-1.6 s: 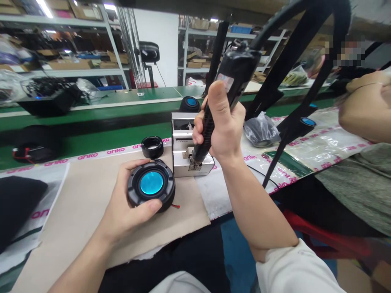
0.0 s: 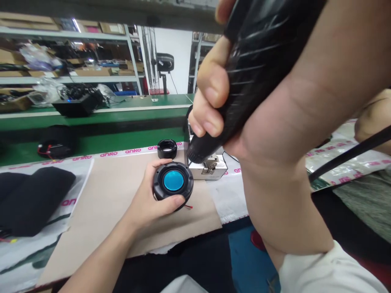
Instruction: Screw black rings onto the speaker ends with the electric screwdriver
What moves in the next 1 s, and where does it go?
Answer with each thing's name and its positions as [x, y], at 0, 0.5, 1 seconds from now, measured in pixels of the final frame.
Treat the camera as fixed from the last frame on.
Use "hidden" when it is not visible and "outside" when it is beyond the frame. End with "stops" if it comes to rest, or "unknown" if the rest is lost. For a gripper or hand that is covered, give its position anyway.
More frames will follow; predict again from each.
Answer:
black electric screwdriver: [247, 73] [196, 88] [198, 94]

